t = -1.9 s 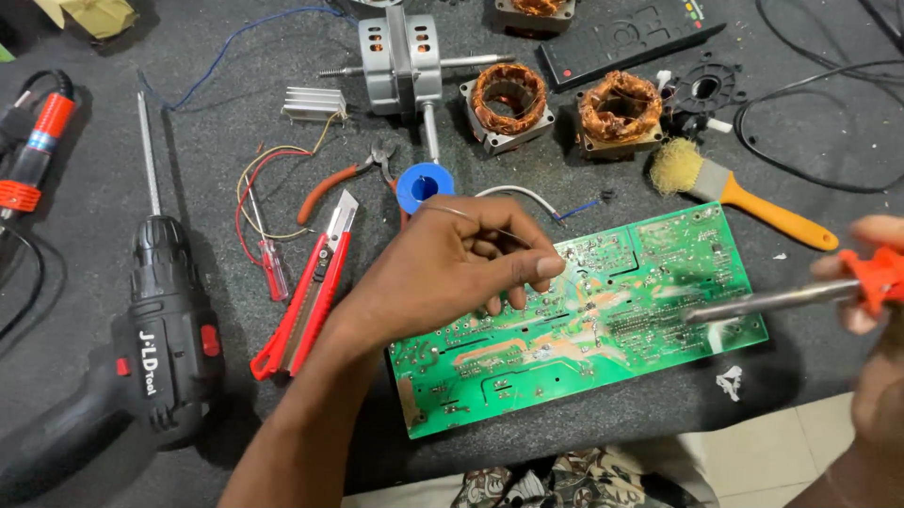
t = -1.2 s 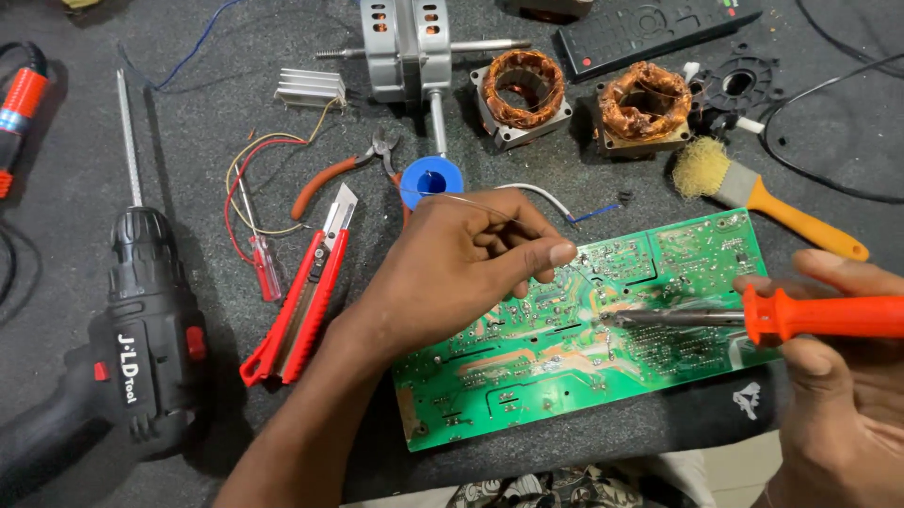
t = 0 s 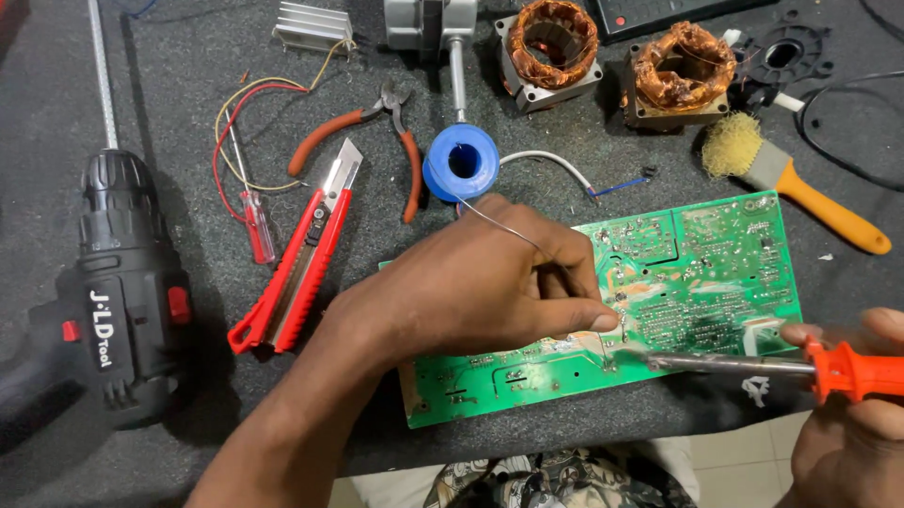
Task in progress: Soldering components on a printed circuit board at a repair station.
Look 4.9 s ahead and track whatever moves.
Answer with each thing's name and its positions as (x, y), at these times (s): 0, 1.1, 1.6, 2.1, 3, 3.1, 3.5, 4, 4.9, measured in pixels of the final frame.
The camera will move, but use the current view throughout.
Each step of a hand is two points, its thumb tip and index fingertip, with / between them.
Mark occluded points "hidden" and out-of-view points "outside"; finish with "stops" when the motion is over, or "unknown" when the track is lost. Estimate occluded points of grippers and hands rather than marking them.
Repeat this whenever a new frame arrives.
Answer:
orange-handled soldering iron: (833, 371) (805, 361) (854, 358) (833, 353) (715, 372) (743, 359) (798, 335) (789, 299) (693, 299)
thin silver solder wire: (531, 244) (532, 243) (527, 239) (526, 218) (492, 184) (489, 179) (474, 157) (479, 168) (453, 166)
left hand: (612, 328)/(583, 323) (611, 320)/(581, 317) (611, 300)/(583, 302) (601, 283)/(570, 292) (551, 275)/(509, 289) (548, 267)/(506, 280) (538, 220)/(508, 241) (539, 229)/(505, 253) (498, 236)/(467, 256)
right hand: (854, 389)/(878, 327) (845, 379)/(854, 318) (899, 370)/(882, 332) (872, 366)/(821, 327) (757, 339)/(699, 331) (774, 382)/(786, 308) (808, 358)/(790, 300) (804, 320)/(834, 250) (735, 327)/(754, 257)

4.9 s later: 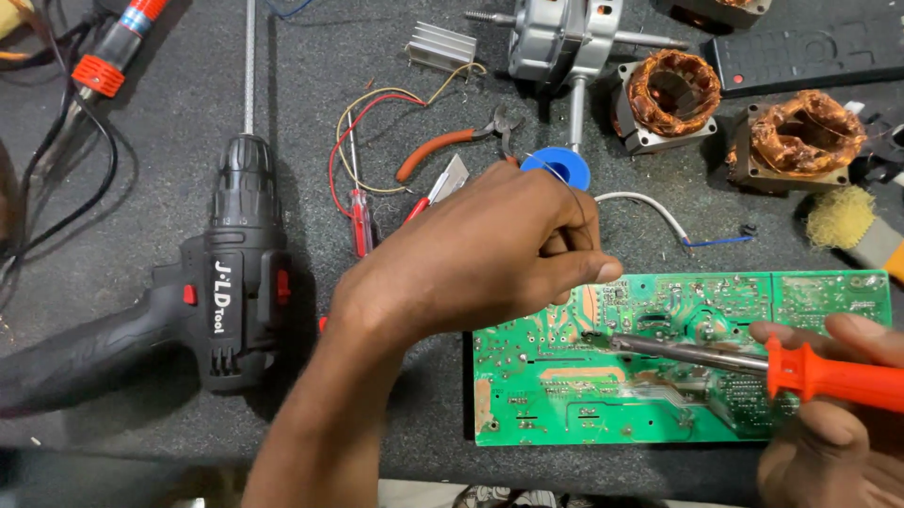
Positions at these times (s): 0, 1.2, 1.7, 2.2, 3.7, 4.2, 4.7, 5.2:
orange-handled soldering iron: (791, 370) hidden hidden outside outside outside outside outside
blue solder spool: (555, 169) (555, 169) (555, 169) (555, 169) (555, 169) (555, 169) (564, 183) (580, 197)
thin silver solder wire: (573, 200) (586, 180) (599, 172) (609, 197) (623, 231) (630, 239) (647, 247) (679, 271)
left hand: (610, 274)/(570, 288) (634, 240)/(597, 257) (665, 217)/(573, 269) (697, 226)/(672, 256) (709, 248)/(711, 253) (726, 248)/(731, 248) (736, 232)/(741, 228) (767, 277)/(774, 271)

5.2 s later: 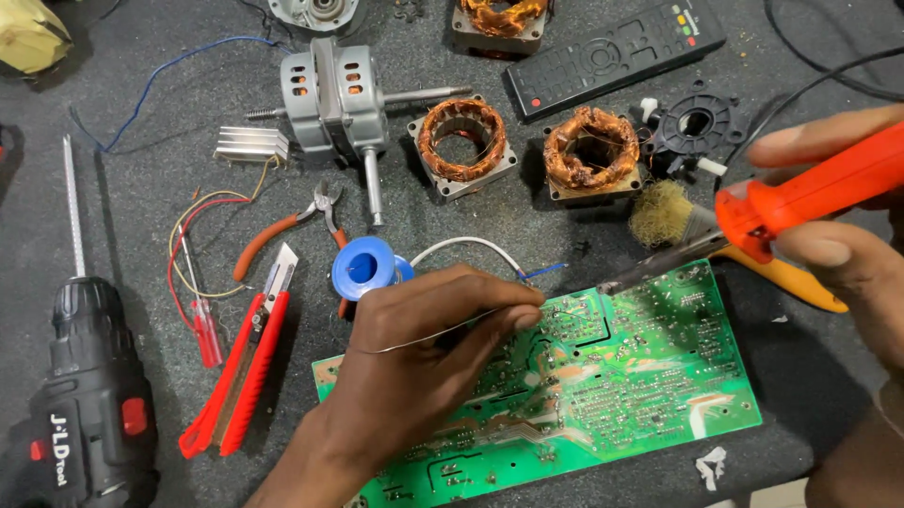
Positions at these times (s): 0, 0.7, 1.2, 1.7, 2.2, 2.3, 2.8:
orange-handled soldering iron: (754, 217) (725, 268) (717, 274) stops
thin silver solder wire: (449, 330) (480, 356) (488, 361) stops
left hand: (528, 318)/(540, 308) (558, 339)/(571, 333) (568, 343)/(585, 331) (571, 338)/(584, 329) stops
right hand: (792, 223)/(775, 159) (754, 299)/(771, 177) (738, 306)/(735, 199) (732, 309)/(741, 196) (737, 311)/(747, 199) (738, 311)/(746, 202) (749, 315)/(762, 198)

